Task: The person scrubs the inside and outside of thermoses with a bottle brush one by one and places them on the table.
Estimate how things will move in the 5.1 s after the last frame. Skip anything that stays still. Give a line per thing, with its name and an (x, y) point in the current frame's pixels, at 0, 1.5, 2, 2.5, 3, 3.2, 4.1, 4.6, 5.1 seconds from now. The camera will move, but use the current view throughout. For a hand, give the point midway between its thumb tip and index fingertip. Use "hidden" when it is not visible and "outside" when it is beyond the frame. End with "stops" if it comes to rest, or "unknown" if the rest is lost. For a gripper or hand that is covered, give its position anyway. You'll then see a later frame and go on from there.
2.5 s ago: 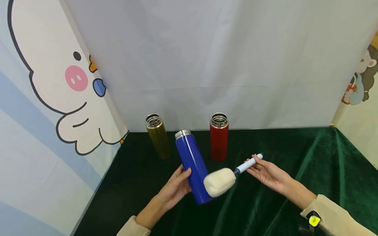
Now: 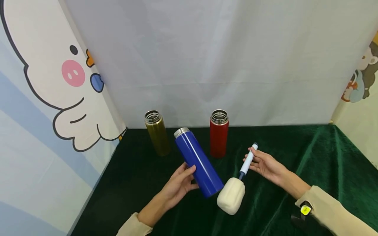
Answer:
blue thermos: (198, 163) (206, 173) (199, 164) (208, 173) (198, 161) (202, 165) (197, 163) (205, 173) (197, 160)
sponge bottle brush with light blue handle: (240, 178) (230, 149) (241, 172) (231, 140) (240, 175) (236, 165) (240, 174) (232, 137) (241, 175)
left hand: (193, 158) (198, 163) (194, 159) (200, 164) (192, 154) (195, 158) (192, 156) (198, 164) (191, 155)
right hand: (245, 147) (245, 138) (246, 149) (249, 135) (246, 148) (246, 145) (247, 149) (250, 135) (249, 149)

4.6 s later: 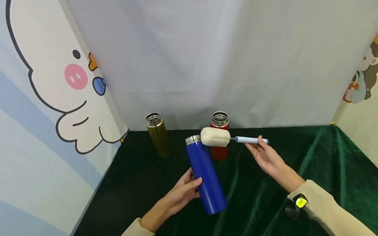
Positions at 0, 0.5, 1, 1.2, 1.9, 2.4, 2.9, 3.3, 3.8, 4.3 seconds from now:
blue thermos: (206, 175) (198, 162) (205, 173) (205, 172) (202, 170) (207, 173) (206, 171) (210, 174) (200, 169) (209, 177)
sponge bottle brush with light blue handle: (233, 139) (242, 177) (233, 143) (232, 140) (243, 172) (235, 157) (240, 165) (234, 148) (245, 173) (233, 138)
left hand: (199, 166) (191, 157) (197, 163) (197, 163) (198, 164) (200, 167) (199, 165) (200, 168) (194, 161) (200, 167)
right hand: (250, 137) (250, 151) (251, 136) (252, 139) (254, 149) (252, 141) (252, 145) (254, 143) (252, 150) (252, 136)

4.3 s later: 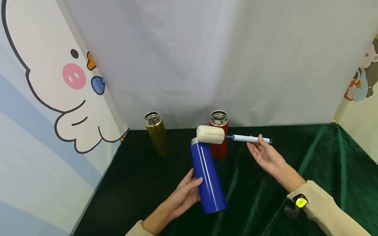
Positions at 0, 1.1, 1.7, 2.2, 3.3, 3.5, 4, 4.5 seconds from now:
blue thermos: (208, 176) (203, 167) (206, 170) (206, 174) (190, 161) (192, 162) (197, 163) (194, 163)
sponge bottle brush with light blue handle: (233, 137) (246, 172) (240, 159) (233, 146) (249, 170) (242, 175) (243, 173) (245, 172)
left hand: (199, 167) (196, 161) (199, 164) (200, 166) (185, 156) (187, 157) stops
right hand: (252, 135) (253, 147) (255, 145) (250, 141) (261, 146) (256, 144) stops

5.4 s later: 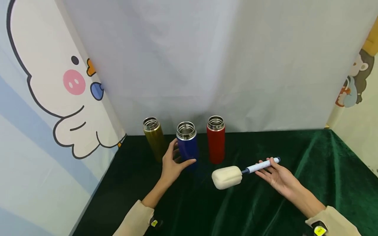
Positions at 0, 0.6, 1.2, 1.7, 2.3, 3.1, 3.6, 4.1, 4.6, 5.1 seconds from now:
blue thermos: (188, 146) (184, 137) stops
red thermos: (216, 140) (216, 140) (216, 140) (216, 140) (212, 147) (202, 166) (203, 167) (202, 166) (205, 167) (201, 170)
sponge bottle brush with light blue handle: (246, 171) (252, 171) (260, 169) (273, 168) (270, 167) (245, 121) (211, 110) (201, 132) (208, 151) (222, 153)
left hand: (185, 146) (182, 138) (179, 144) (204, 141) (207, 147) (198, 164) (199, 164) (199, 164) (203, 169) (194, 172)
right hand: (262, 155) (266, 157) (271, 155) (283, 153) (285, 151) (266, 105) (213, 81) (192, 111) (206, 135) (237, 131)

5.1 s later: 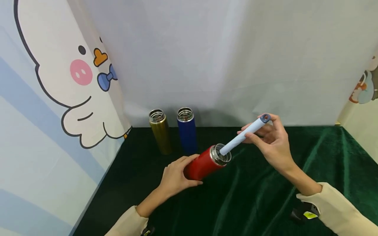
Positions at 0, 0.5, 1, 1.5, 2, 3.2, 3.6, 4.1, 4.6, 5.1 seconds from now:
red thermos: (206, 164) (209, 161) (209, 166) (208, 166) (212, 166) stops
sponge bottle brush with light blue handle: (229, 147) (246, 141) (247, 145) (239, 151) (243, 150) (235, 152) (241, 153) (244, 150) (237, 156) (246, 152)
right hand: (246, 126) (275, 118) (275, 122) (258, 135) (268, 129) (251, 135) (264, 139) (267, 133) (253, 145) (268, 131)

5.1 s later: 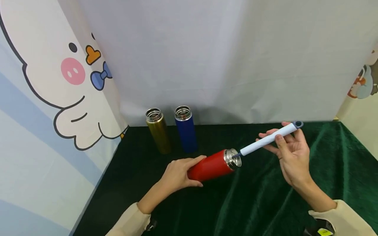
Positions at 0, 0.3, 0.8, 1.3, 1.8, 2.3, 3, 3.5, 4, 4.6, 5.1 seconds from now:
sponge bottle brush with light blue handle: (246, 151) (263, 143) (249, 149) (236, 157) (255, 149) (238, 158) (251, 151) (264, 146) (265, 146) (267, 146) (298, 136)
right hand: (269, 130) (292, 124) (276, 131) (260, 142) (285, 132) (244, 152) (274, 134) (286, 129) unknown

